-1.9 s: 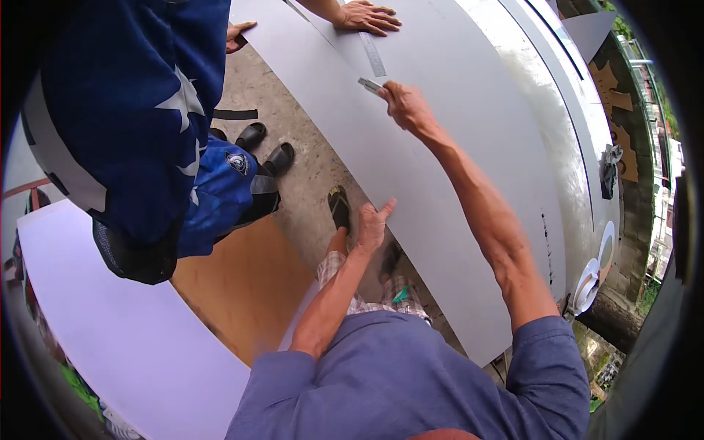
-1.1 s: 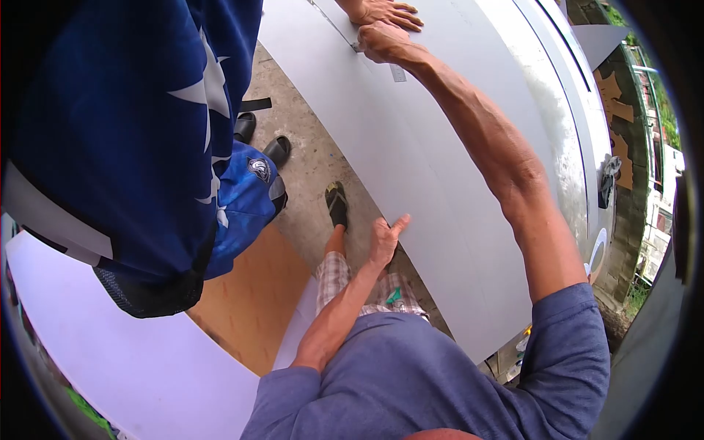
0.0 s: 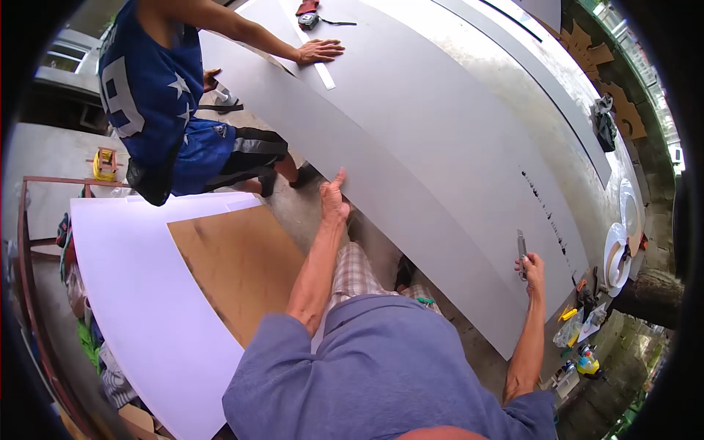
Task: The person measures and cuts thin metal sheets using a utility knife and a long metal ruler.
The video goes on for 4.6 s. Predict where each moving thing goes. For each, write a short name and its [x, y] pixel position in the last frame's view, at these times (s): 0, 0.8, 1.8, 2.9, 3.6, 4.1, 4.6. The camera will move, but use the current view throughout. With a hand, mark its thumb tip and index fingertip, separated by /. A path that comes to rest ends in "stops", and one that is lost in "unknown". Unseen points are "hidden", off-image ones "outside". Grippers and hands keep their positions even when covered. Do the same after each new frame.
utility knife: [521, 247] [541, 324] [538, 317] [563, 260] [557, 310] hidden hidden
long grey sheet strip: [363, 170] [388, 119] [508, 61] [546, 97] stops
left hand: [344, 168]/[343, 170] [374, 115]/[376, 114] [495, 46]/[499, 50] [535, 136]/[530, 120] [651, 288]/[653, 300] unknown
right hand: [525, 256]/[523, 254] [532, 325]/[534, 327] [528, 315]/[525, 316] [553, 268]/[561, 269] [545, 314]/[550, 317] [550, 339]/[557, 340] [556, 323]/[560, 322]

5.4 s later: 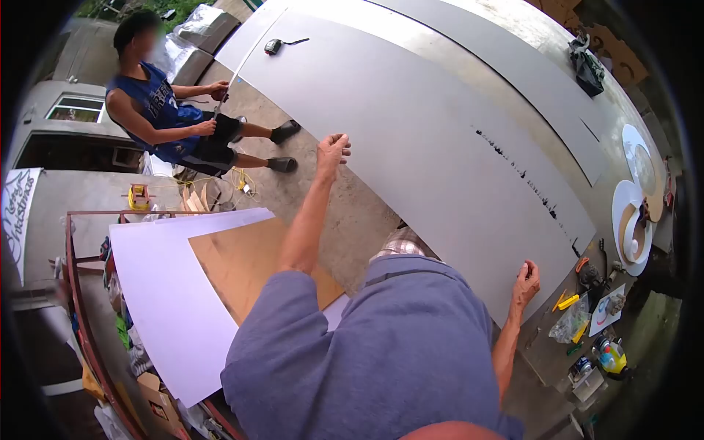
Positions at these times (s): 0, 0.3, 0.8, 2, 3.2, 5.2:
long metal ruler: [249, 55] [249, 55] [249, 55] [249, 55] [340, 29] hidden
yellow pencil: [559, 299] [559, 299] [559, 299] [453, 192] [477, 210] hidden
left hand: [343, 135]/[343, 135] [359, 155]/[358, 156] [359, 155]/[358, 156] [257, 107]/[250, 104] [301, 59]/[300, 70] [310, 164]/[316, 160]
right hand: [526, 265]/[526, 263] [540, 290]/[542, 288] [554, 311]/[557, 311] [445, 187]/[449, 187] [470, 207]/[465, 207] [470, 186]/[480, 177]

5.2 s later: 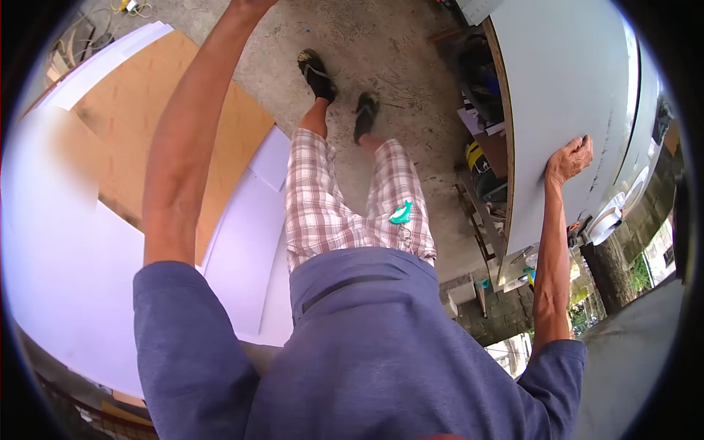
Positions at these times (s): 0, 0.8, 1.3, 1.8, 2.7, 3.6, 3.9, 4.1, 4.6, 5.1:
left hand: outside [312, 145]/[308, 146] [316, 135]/[312, 135] [316, 110]/[315, 109] [313, 110]/[312, 107] [304, 116]/[305, 111] [345, 123]/[340, 115] [510, 124]/[497, 114] unknown
right hand: [577, 137]/[587, 135] [572, 130]/[581, 128] [571, 130]/[580, 127] [586, 150]/[595, 147] [580, 157]/[590, 153] [578, 161]/[587, 157] [597, 182]/[608, 177] [595, 177]/[605, 171] [639, 169]/[641, 165] [643, 133]/[648, 133]

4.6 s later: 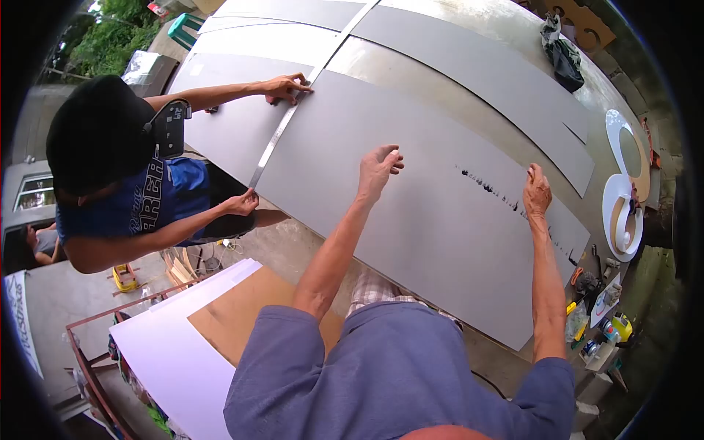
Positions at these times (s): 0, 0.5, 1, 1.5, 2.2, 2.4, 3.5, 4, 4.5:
long grey sheet strip: [429, 49] [429, 49] [425, 39] [412, 40] [402, 63] [402, 65] [427, 63] stops
long metal ruler: [311, 79] [311, 79] [311, 79] [311, 79] [311, 79] [311, 79] [311, 79] [311, 79] [334, 64]
left hand: [397, 151]/[397, 147] [406, 56]/[401, 59] [404, 38]/[397, 46] [399, 45]/[399, 51] [396, 72]/[395, 78] [396, 72]/[396, 77] [378, 101]/[372, 107] [307, 192]/[303, 187] [279, 146]/[271, 138]
right hand: [531, 174]/[533, 167] [540, 124]/[544, 114] [542, 111]/[545, 102] [542, 106]/[544, 109] [544, 108]/[546, 112] unknown

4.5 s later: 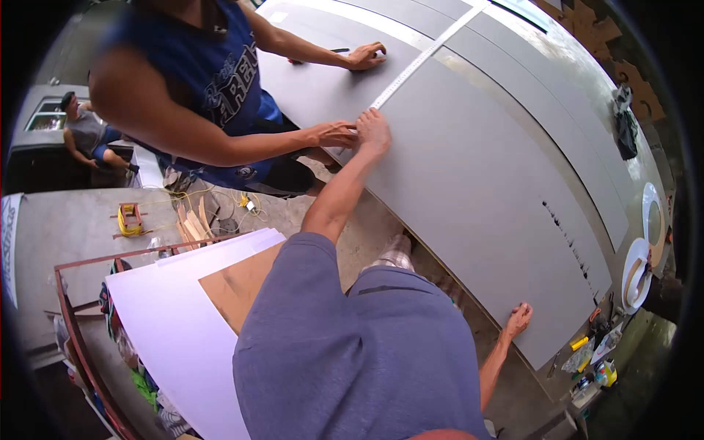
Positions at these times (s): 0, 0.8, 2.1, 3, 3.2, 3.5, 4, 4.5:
long metal ruler: [424, 57] [430, 54] [520, 180] [585, 277] [581, 291] [569, 307] [567, 311] [555, 323]
yellow pencil: hidden hidden [508, 319] [517, 351] [519, 357] stops
left hand: [379, 121]/[371, 110] [380, 119]/[372, 117] [520, 286]/[515, 283] [597, 276]/[594, 270] [574, 280]/[587, 261] [548, 312]/[567, 297] [550, 323]/[573, 299] [555, 318]/[577, 300]
right hand: [526, 303]/[522, 304] [528, 301]/[525, 302] [510, 311]/[516, 311] [533, 346]/[533, 345] [548, 342]/[550, 340] [522, 363]/[523, 361] [522, 352]/[525, 355] [523, 352]/[526, 354]

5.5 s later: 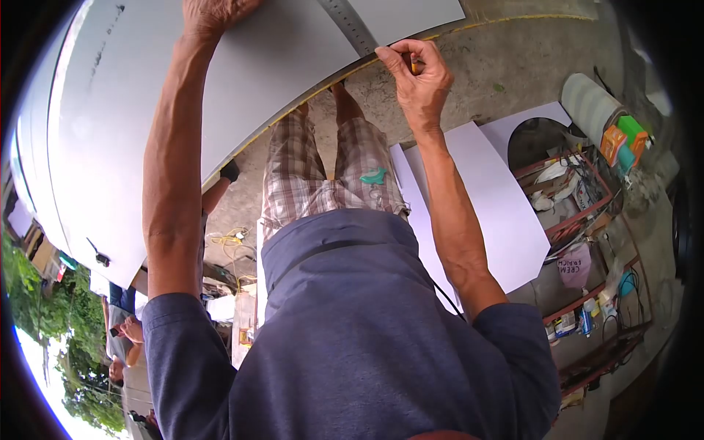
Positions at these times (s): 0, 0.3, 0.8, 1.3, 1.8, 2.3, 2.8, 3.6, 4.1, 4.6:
long metal ruler: [343, 19] [337, 18] [335, 16] [335, 10] outside outside hidden outside outside outside
yellow pencil: [415, 64] [404, 64] [407, 64] [415, 66] [419, 30] [420, 48] [407, 31] [430, 82] [425, 83] [408, 90]
right hand: [381, 49]/[394, 50] [374, 49]/[387, 52] [375, 48]/[387, 52] [390, 48]/[394, 54] outside/[399, 15] [410, 28]/[410, 26] [376, 34]/[396, 7] [411, 74]/[414, 65] [397, 73]/[415, 65] [392, 70]/[402, 70]

